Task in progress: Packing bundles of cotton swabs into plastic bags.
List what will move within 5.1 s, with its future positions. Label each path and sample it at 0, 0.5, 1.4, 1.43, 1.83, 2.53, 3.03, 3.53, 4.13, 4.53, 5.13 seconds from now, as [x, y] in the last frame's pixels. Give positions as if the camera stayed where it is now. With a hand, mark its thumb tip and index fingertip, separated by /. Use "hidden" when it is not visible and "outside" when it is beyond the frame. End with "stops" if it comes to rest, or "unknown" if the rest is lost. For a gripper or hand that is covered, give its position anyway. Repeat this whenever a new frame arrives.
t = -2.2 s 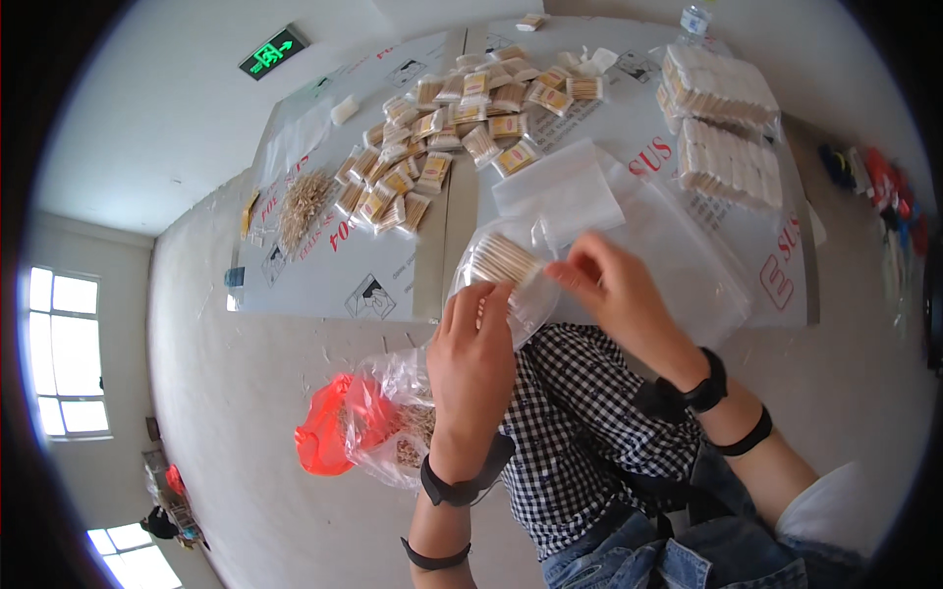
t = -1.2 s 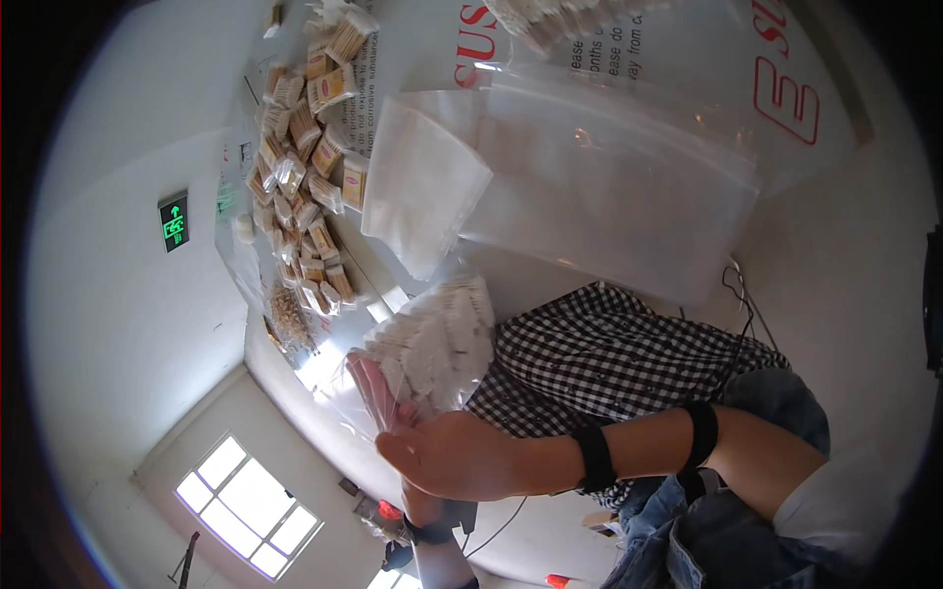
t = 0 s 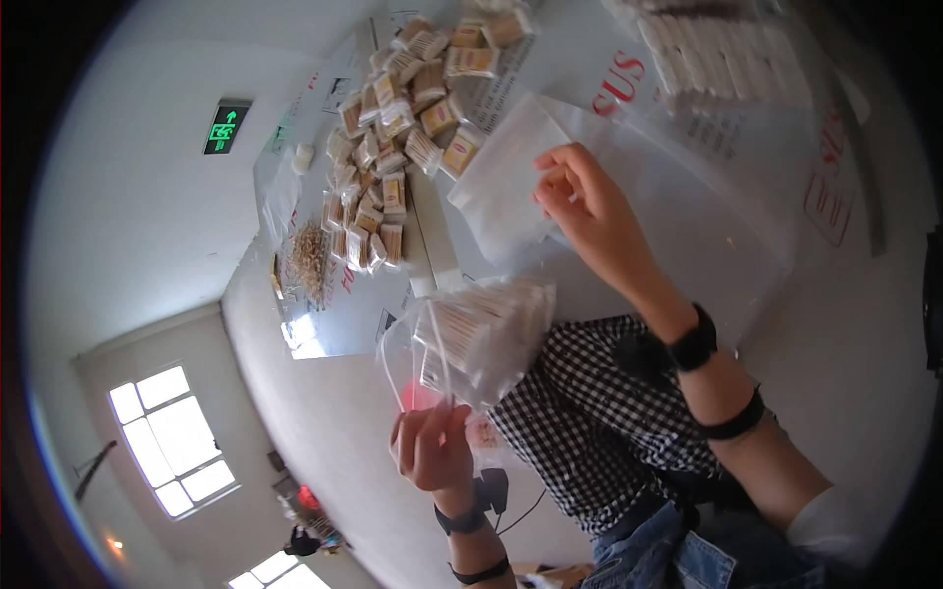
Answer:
clear zip bag of swab packs: [469, 342] [467, 359] [446, 372] [444, 374] [448, 369] [451, 361] [447, 365] [453, 356] [436, 369] [427, 363] [427, 372]
small pack of cotton swabs: [461, 150] [477, 147] [422, 351] [419, 353] [426, 349] [432, 329] [432, 343] [448, 330] hidden hidden hidden
small pack of cotton swabs: [438, 118] [438, 118] [438, 118] [438, 118] [438, 118] [438, 118] [438, 118] [480, 121] [422, 372] [424, 360] [432, 374]
left hand: [456, 401]/[442, 406] [430, 388]/[375, 368] [427, 369]/[416, 369] [427, 368]/[415, 369] [426, 365]/[417, 365] [425, 366]/[415, 365] [452, 388]/[424, 386] [458, 400]/[439, 400] [433, 379]/[429, 386] [426, 389]/[421, 388] [406, 401]/[398, 390]
right hand: [538, 187]/[538, 169] [488, 137]/[466, 121] [461, 345]/[432, 349] [460, 347]/[430, 351] [448, 332]/[441, 322] [491, 367]/[478, 371] [425, 134]/[424, 115] [501, 124]/[497, 109] [441, 368]/[444, 353] [440, 355]/[440, 343] [444, 367]/[438, 368]

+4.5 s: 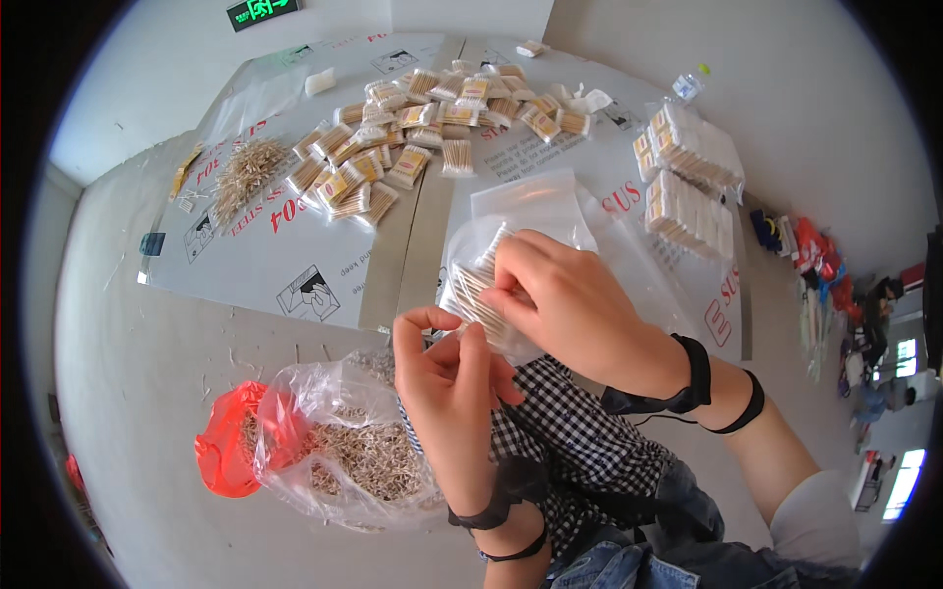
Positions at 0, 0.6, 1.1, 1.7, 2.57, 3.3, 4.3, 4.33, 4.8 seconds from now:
clear zip bag of swab packs: [486, 292] [488, 299] [509, 292] [482, 307] [476, 303] [470, 304] [457, 304] stops
small pack of cotton swabs: [476, 290] [480, 310] [534, 281] hidden hidden hidden hidden hidden hidden
left hand: [473, 321]/[458, 322] [419, 336]/[407, 321] [535, 343]/[516, 271] [447, 306]/[451, 288] [378, 295]/[394, 303] [389, 306]/[409, 320] [396, 301]/[416, 318] [397, 301]/[415, 316] [398, 301]/[414, 305]
right hand: [499, 291]/[511, 276] [522, 294]/[519, 292] [570, 293]/[556, 274] [583, 268]/[589, 250] [546, 281]/[543, 249] [521, 272]/[520, 233] [471, 269]/[465, 227] [471, 269]/[465, 228] [469, 274]/[440, 267]

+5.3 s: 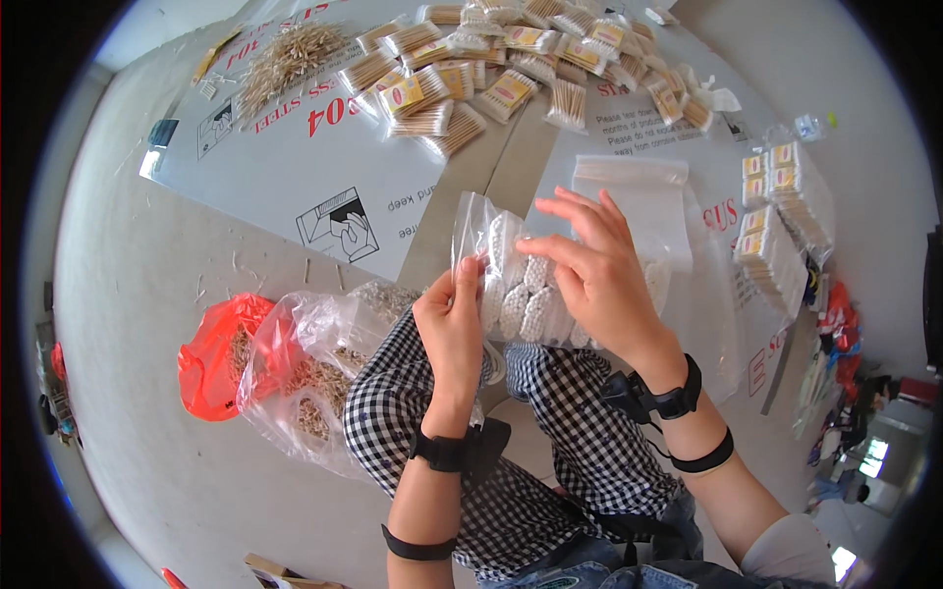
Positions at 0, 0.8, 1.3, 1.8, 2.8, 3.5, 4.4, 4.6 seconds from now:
left hand: [468, 258]/[484, 264] [446, 258]/[458, 260] [447, 256]/[459, 262] [452, 256]/[462, 259] [463, 253]/[472, 261] [454, 252]/[472, 258] [464, 270]/[477, 263] [469, 271]/[480, 262]
right hand: [561, 256]/[527, 244] [642, 325]/[669, 260] [638, 325]/[664, 259] [622, 323]/[661, 247] [570, 308]/[596, 222] [546, 304]/[561, 217] [526, 307]/[539, 224] [532, 308]/[546, 223]

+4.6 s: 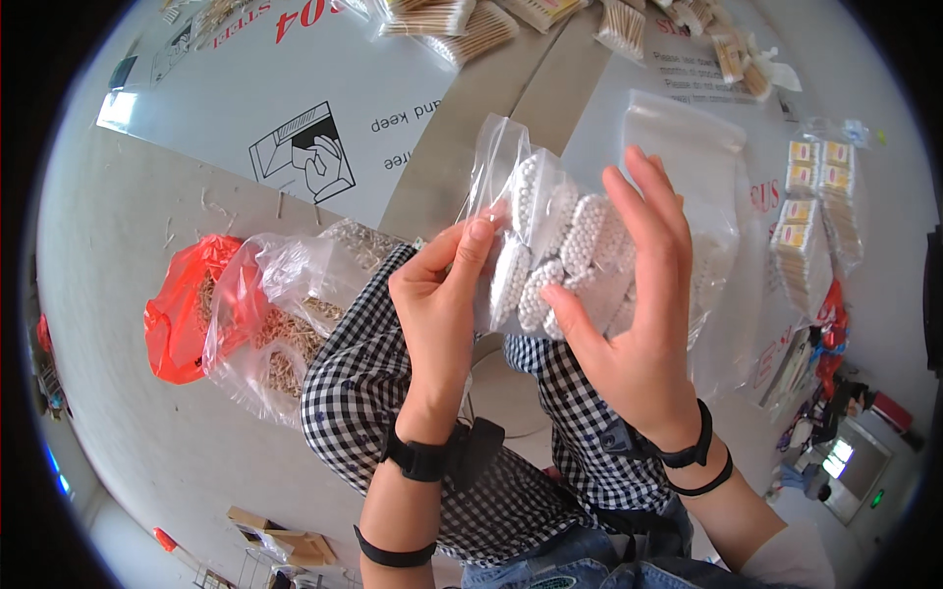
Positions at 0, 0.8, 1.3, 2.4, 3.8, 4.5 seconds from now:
clear zip bag of swab packs: [578, 247] [574, 251] [610, 256] [605, 256] [741, 339] [717, 328]
small pack of cotton swabs: [620, 28] [620, 28] [620, 28] [621, 38] [752, 371] [674, 318]
left hand: [480, 222]/[494, 209] [485, 237]/[490, 218] [508, 224]/[510, 206] [494, 194]/[483, 244] [594, 330]/[600, 239] [614, 398]/[591, 253]

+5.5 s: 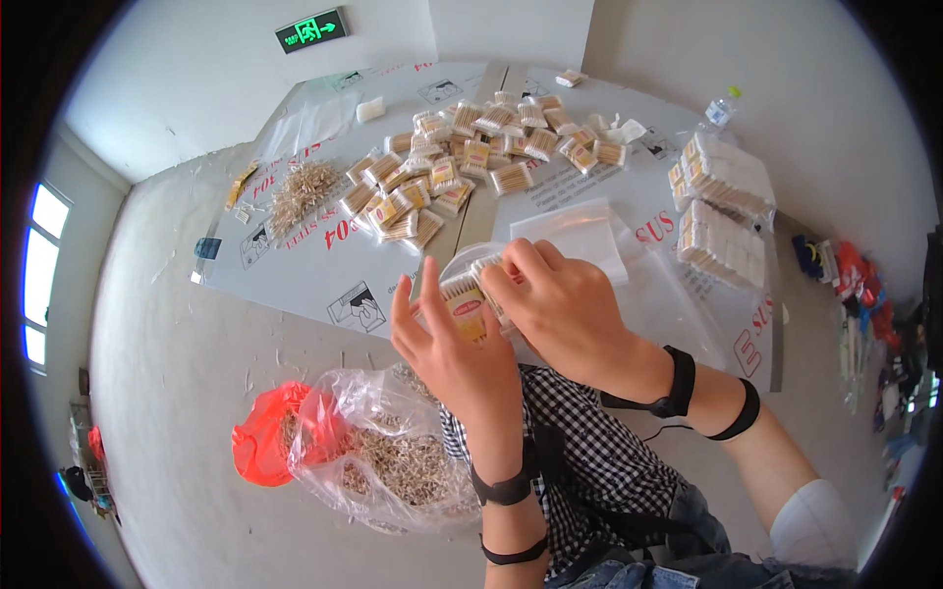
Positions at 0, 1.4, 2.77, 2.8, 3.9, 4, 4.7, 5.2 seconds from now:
clear zip bag of swab packs: [483, 294] [542, 310] [631, 303] [632, 305] [644, 297] [644, 298] [639, 329] [637, 327]
small pack of cotton swabs: [498, 283] [535, 264] hidden hidden [647, 267] [652, 269] hidden hidden
left hand: [485, 308]/[428, 271] [534, 307]/[531, 263] [612, 302]/[617, 272] [614, 304]/[621, 271] [622, 323]/[621, 307] [632, 318]/[631, 308] [640, 351]/[646, 331] [647, 354]/[659, 328]
right hand: [509, 296]/[510, 281] [547, 286]/[540, 313] [631, 262]/[630, 269] [633, 263]/[633, 270] [667, 268]/[665, 232] [660, 273]/[645, 243] [683, 327]/[685, 320] [669, 318]/[660, 305]

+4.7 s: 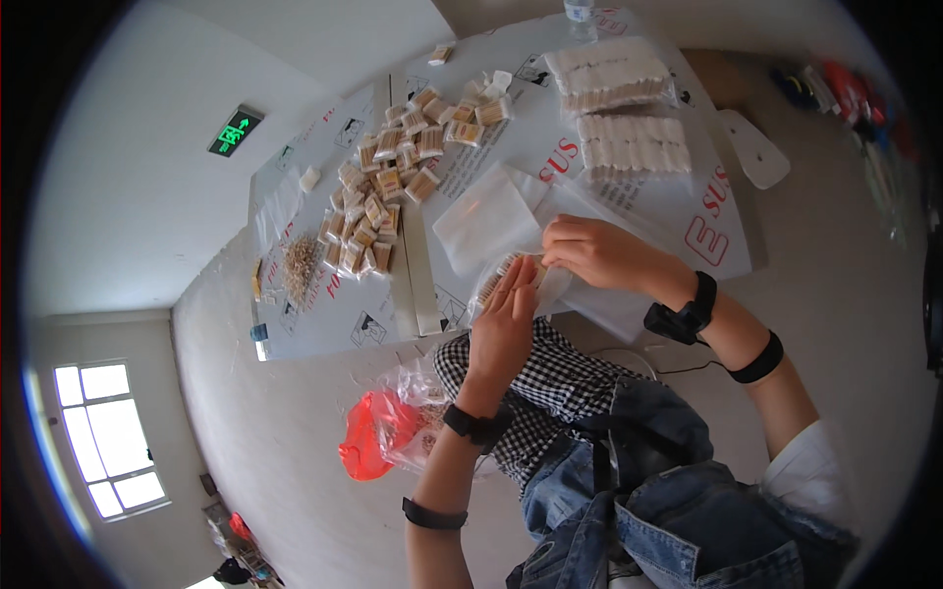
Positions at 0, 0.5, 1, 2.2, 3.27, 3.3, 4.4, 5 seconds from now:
clear zip bag of swab packs: [516, 286] [519, 283] [513, 285] [515, 286] [518, 298] [517, 300] [491, 282] [485, 286]
left hand: [530, 299]/[532, 281] [537, 300]/[535, 278] [516, 311]/[521, 296] [485, 301]/[479, 289] [493, 299]/[486, 301] [493, 300]/[487, 301] [473, 274]/[470, 271] [479, 279]/[470, 278]
right hand: [557, 270]/[555, 265] [551, 262]/[536, 255] [546, 285]/[516, 277] [530, 296]/[498, 287] [518, 295]/[510, 280] [519, 295]/[512, 280] [504, 265]/[506, 260] [486, 273]/[476, 268]

